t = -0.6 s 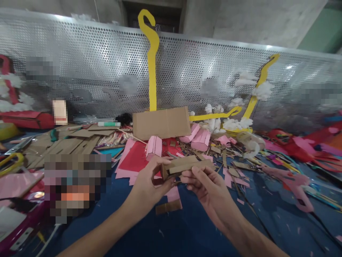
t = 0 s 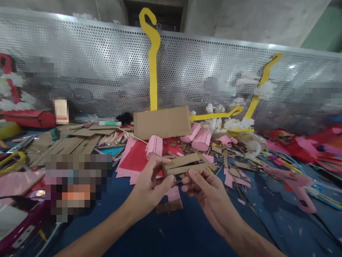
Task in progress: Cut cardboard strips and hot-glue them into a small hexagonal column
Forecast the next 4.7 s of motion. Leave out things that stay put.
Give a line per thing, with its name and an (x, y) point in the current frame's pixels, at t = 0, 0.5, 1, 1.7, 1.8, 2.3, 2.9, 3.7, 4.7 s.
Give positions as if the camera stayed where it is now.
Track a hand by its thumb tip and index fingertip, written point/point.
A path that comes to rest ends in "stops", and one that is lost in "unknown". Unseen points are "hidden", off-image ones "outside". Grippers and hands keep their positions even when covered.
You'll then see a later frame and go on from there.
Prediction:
small brown cardboard hexagonal column: (184, 166) (183, 166) (177, 161) (184, 171) (183, 172) (179, 174) stops
left hand: (173, 176)/(170, 167) (169, 172)/(169, 167) (161, 164)/(162, 161) (171, 173)/(168, 169) (174, 174)/(168, 170) (175, 176)/(171, 171) (175, 178)/(172, 169) (174, 178)/(178, 167) (175, 179)/(174, 165)
right hand: (190, 170)/(189, 177) (190, 169)/(191, 183) (203, 163)/(206, 158) (190, 170)/(193, 158) (189, 171)/(191, 159) (184, 175)/(188, 161) (183, 177)/(186, 164) (182, 181)/(185, 168) (185, 177)/(187, 167)

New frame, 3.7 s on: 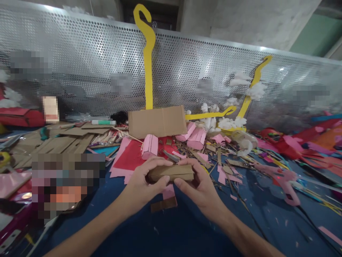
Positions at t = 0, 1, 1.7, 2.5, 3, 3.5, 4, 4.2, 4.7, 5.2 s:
small brown cardboard hexagonal column: (171, 173) (173, 171) (167, 174) (167, 183) (168, 183) (171, 180) (171, 180) (171, 179) (171, 173) (170, 174)
left hand: (169, 176)/(172, 165) (169, 177)/(169, 163) (165, 166)/(164, 154) (170, 172)/(167, 159) (170, 173)/(169, 159) (169, 173)/(167, 172) (168, 170)/(166, 153) (166, 167)/(167, 159) (164, 169)/(166, 162) (161, 173)/(167, 163)
right hand: (176, 179)/(180, 166) (179, 175)/(181, 165) (176, 178)/(177, 166) (170, 184)/(169, 172) (170, 184)/(169, 173) (174, 179)/(173, 168) (174, 179)/(174, 167) (172, 182)/(172, 166) (172, 186)/(174, 167) (172, 185)/(174, 167)

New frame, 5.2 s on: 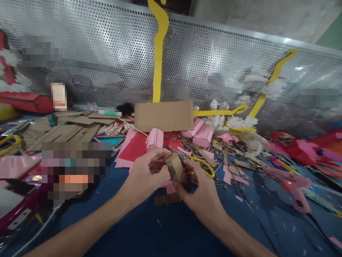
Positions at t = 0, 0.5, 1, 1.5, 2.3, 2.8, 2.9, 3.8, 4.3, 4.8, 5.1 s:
small brown cardboard hexagonal column: (175, 169) (176, 167) (176, 167) (180, 169) (184, 163) (184, 162) (184, 163) (179, 161) (166, 150) stops
left hand: (167, 168)/(174, 158) (172, 171)/(173, 156) (167, 168)/(171, 153) (179, 168)/(179, 162) (181, 184)/(179, 152) (181, 180)/(181, 155) (180, 176)/(179, 154) (177, 167)/(177, 150) (169, 155)/(164, 149) (159, 149)/(167, 152) (160, 150)/(166, 149)
right hand: (177, 180)/(179, 162) (178, 180)/(179, 162) (177, 179)/(177, 160) (186, 170)/(180, 157) (188, 168)/(185, 155) (187, 168)/(185, 155) (187, 168)/(185, 155) (187, 170)/(186, 164) (199, 161)/(195, 159) (198, 170)/(199, 163) (202, 173)/(199, 170)

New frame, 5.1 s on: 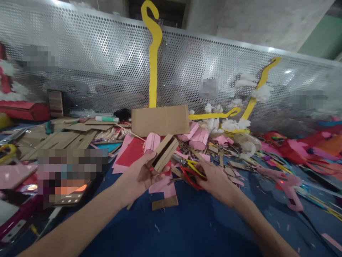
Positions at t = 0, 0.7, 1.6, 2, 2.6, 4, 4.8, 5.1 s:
small brown cardboard hexagonal column: (165, 153) (156, 150) (152, 145) (157, 150) (162, 148) (159, 146) (159, 147) (158, 150)
scissors with red and yellow handles: (188, 166) (200, 151) (194, 156) (192, 158) (190, 158) (188, 161) stops
left hand: (156, 154)/(163, 154) (153, 153)/(160, 151) (151, 150)/(157, 148) (158, 152)/(159, 142) (153, 148)/(155, 134) (148, 144)/(152, 132) (150, 147)/(152, 133) (149, 148)/(153, 134)
right hand: (199, 176)/(196, 173) (208, 156)/(205, 146) (202, 165)/(200, 156) (202, 166)/(198, 155) (196, 166)/(197, 157) (194, 170)/(194, 159) stops

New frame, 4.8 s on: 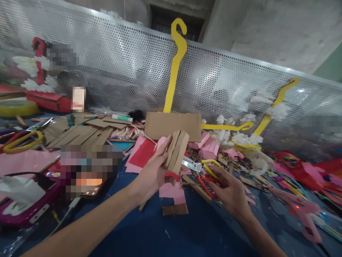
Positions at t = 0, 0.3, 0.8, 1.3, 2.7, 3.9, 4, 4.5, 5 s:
small brown cardboard hexagonal column: (176, 152) (175, 156) (175, 156) (172, 153) (183, 177) (182, 192) (182, 192) (186, 191) (190, 176)
scissors with red and yellow handles: (203, 168) (201, 169) (200, 170) (199, 169) (212, 172) stops
left hand: (169, 152)/(169, 138) (167, 152)/(170, 139) (178, 158)/(175, 140) (176, 157)/(169, 137) (189, 175)/(186, 165) (188, 175)/(186, 173) (187, 175)/(186, 173) (191, 187)/(188, 170) (189, 181)/(184, 162)
right hand: (206, 179)/(205, 169) (207, 178)/(204, 169) (208, 179)/(205, 170) (207, 179)/(205, 169) (186, 203)/(192, 166) (186, 222)/(191, 166) (185, 222)/(191, 166) (186, 222)/(192, 166) (191, 192)/(190, 169)

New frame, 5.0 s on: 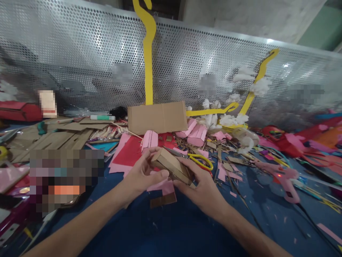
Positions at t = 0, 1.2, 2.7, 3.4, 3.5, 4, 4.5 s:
left hand: (169, 171)/(166, 153) (160, 166)/(168, 154) (166, 164)/(166, 156) (167, 163)/(166, 157) (166, 164)/(166, 157) (165, 166)/(167, 156) (167, 165)/(167, 159)
right hand: (175, 181)/(173, 159) (181, 175)/(177, 158) (180, 173)/(179, 159) (178, 174)/(178, 160) (178, 174)/(178, 160) (180, 173)/(179, 159) (178, 175)/(178, 160)

